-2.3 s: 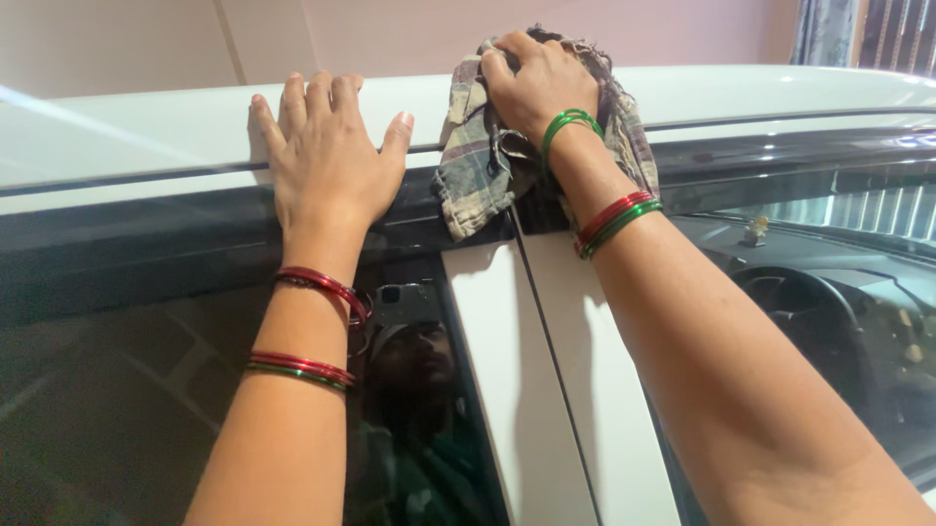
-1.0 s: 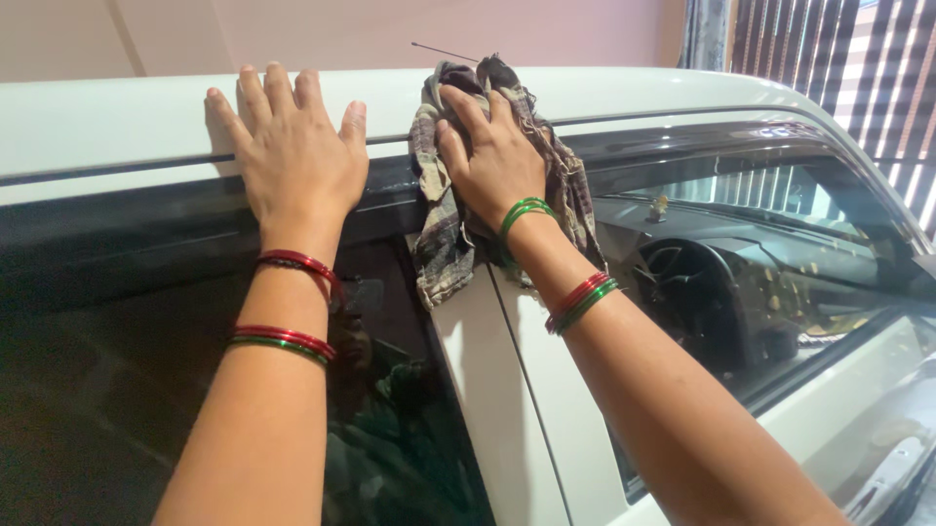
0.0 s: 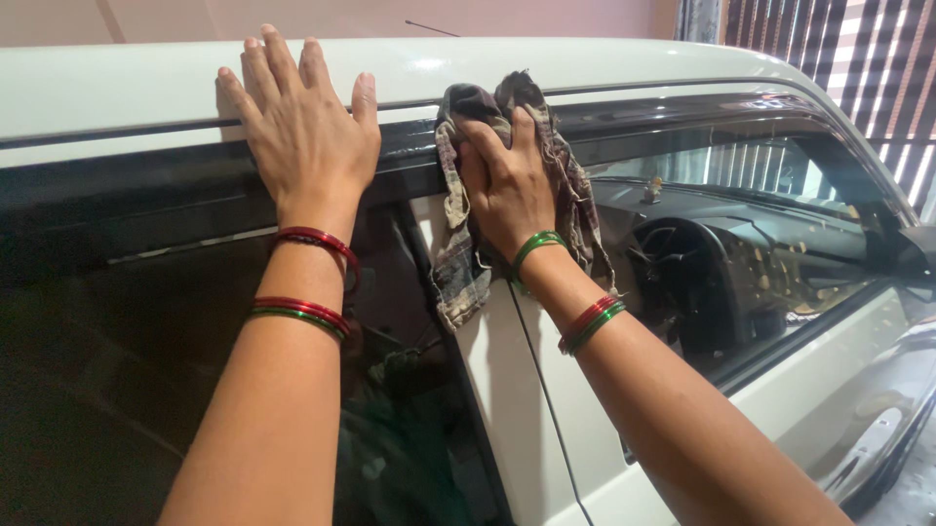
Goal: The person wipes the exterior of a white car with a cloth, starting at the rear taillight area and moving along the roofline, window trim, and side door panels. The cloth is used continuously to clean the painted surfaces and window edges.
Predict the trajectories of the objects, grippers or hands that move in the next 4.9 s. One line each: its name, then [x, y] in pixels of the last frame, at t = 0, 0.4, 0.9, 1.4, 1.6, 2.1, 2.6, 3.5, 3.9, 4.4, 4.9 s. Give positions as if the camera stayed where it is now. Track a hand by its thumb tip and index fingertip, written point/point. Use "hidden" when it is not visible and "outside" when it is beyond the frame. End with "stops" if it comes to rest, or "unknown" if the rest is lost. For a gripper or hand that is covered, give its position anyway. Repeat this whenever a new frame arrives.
checkered cleaning cloth: [509, 193] [516, 217] [526, 258] [526, 246] [527, 235] [531, 206] [518, 201] [541, 195] [575, 192] [545, 189] [534, 194]
right hand: [466, 147]/[462, 118] [472, 173]/[467, 148] [487, 215]/[483, 178] [492, 195]/[493, 153] [502, 186]/[507, 141] [516, 148]/[513, 117] [478, 134]/[466, 105] [529, 126]/[508, 89] [555, 117]/[547, 88] [523, 126]/[502, 92] [503, 122]/[483, 91]

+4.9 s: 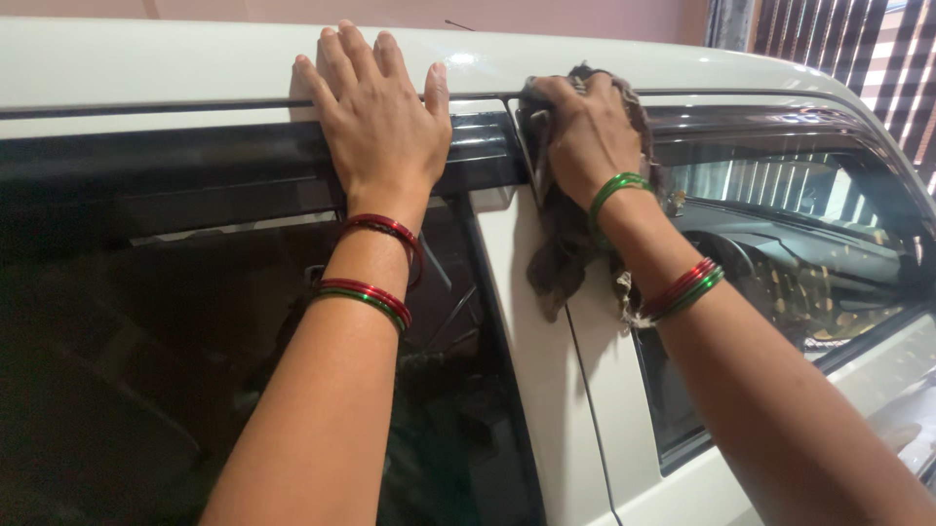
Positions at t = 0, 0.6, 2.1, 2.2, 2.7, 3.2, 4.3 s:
checkered cleaning cloth: [585, 190] [630, 194] [524, 223] [527, 216] [510, 210] [518, 207] [393, 239]
left hand: [434, 66]/[378, 33] [446, 74]/[406, 34] [500, 98]/[474, 30] [493, 108]/[473, 45] [437, 100]/[456, 84] [522, 70]/[488, 63] [377, 101]/[380, 92]
right hand: [559, 115]/[541, 82] [608, 108]/[590, 83] [471, 85]/[451, 68] [485, 60]/[467, 65] [532, 67]/[537, 74] stops

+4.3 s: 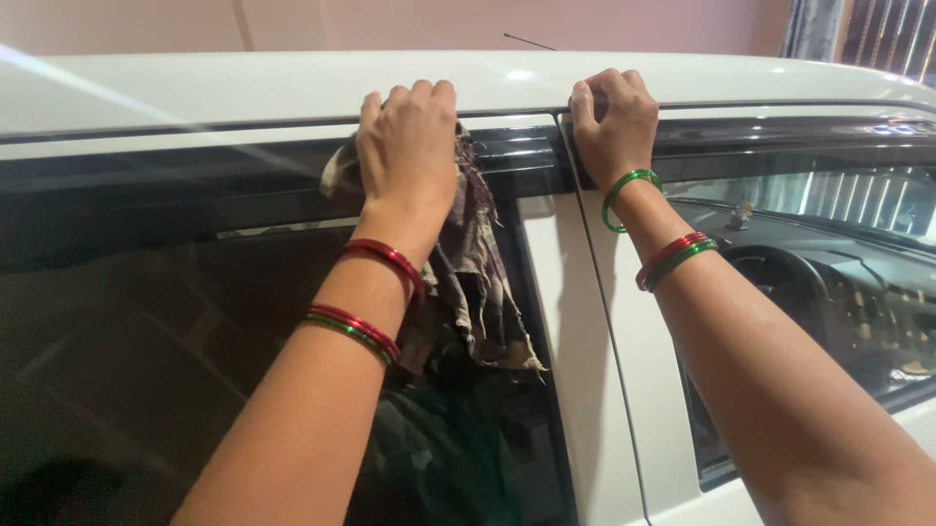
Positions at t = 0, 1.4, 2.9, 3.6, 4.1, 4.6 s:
checkered cleaning cloth: [446, 241] [362, 246] [251, 262] [348, 255] [253, 268] [152, 276]
left hand: [439, 117]/[442, 108] [365, 114]/[362, 107] [263, 141]/[265, 126] [350, 133]/[349, 115] [231, 131]/[235, 122] [117, 137]/[122, 126]
right hand: [581, 83]/[585, 94] [576, 87]/[582, 95] [573, 92]/[579, 101] [425, 127]/[435, 100] [426, 137]/[435, 104] [436, 137]/[441, 102]

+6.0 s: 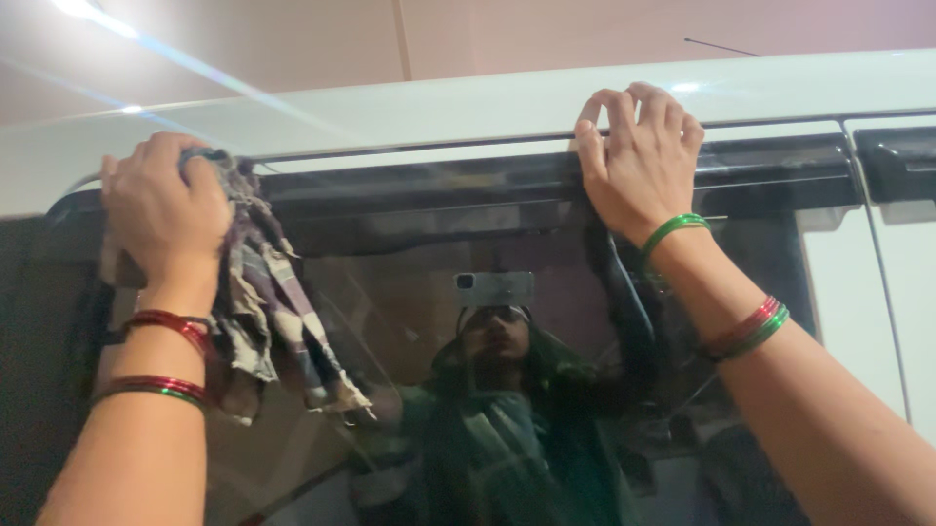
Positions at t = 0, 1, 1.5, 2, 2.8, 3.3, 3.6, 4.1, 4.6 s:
checkered cleaning cloth: [237, 278] [208, 277] [362, 272] [444, 267] [555, 254] [650, 250] [710, 250] [752, 236] [751, 235]
left hand: [188, 171]/[202, 163] [158, 179]/[170, 169] [341, 150]/[338, 146] [450, 146]/[444, 143] [590, 139]/[579, 134] [715, 135]/[702, 127] [789, 136]/[776, 123] [849, 137]/[838, 124] [858, 147]/[847, 125]
right hand: [587, 132]/[602, 101] [589, 128]/[602, 100] [590, 128]/[603, 100] [587, 129]/[602, 103] [640, 131]/[634, 97] [778, 138]/[778, 102] [837, 140]/[839, 102] [889, 113]/[888, 80] [887, 138]/[882, 111]

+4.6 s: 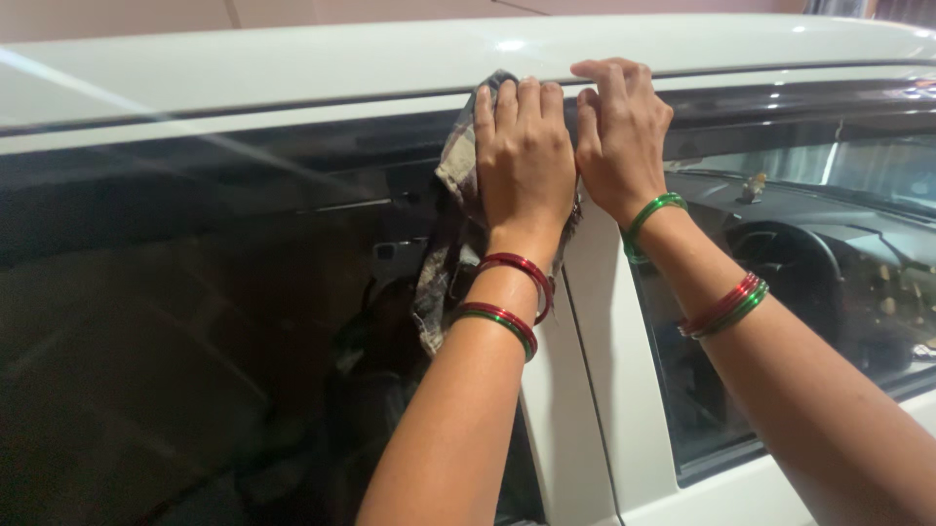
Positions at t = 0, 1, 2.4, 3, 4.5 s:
checkered cleaning cloth: [483, 205] [501, 265] [555, 384] [569, 436] outside
left hand: [557, 110]/[548, 87] [572, 171]/[558, 127] [621, 323]/[624, 278] [644, 381]/[643, 335] outside/[693, 497]
right hand: [587, 100]/[580, 72] [589, 166]/[587, 154] [632, 327]/[631, 271] [649, 378]/[647, 325] outside/[693, 490]

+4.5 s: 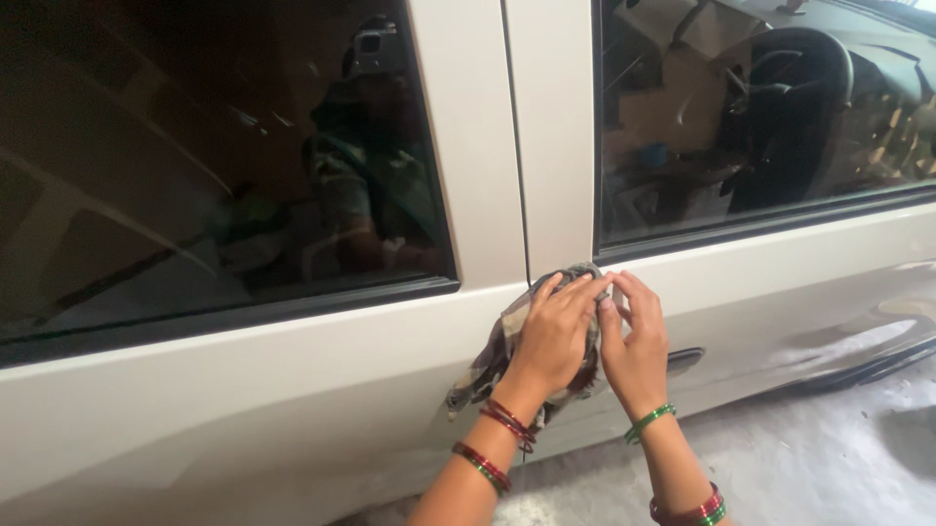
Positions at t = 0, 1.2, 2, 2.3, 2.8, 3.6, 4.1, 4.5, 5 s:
checkered cleaning cloth: [526, 348] [471, 354] [440, 347] [425, 351] [398, 357] [333, 366] [376, 364] [382, 363] [353, 365]
left hand: [590, 306]/[609, 275] [423, 302]/[410, 301] [365, 310]/[350, 308] [349, 316]/[334, 312] [317, 322]/[303, 323] [242, 336]/[223, 334] [202, 340]/[155, 323] [109, 352]/[33, 339] [106, 359]/[32, 344]
right hand: [607, 301]/[613, 273] [516, 298]/[519, 276] [417, 309]/[420, 281] [401, 310]/[402, 282] [370, 315]/[368, 285] [294, 336]/[291, 299] [384, 321]/[380, 285] [366, 339]/[381, 287] [319, 346]/[314, 296]

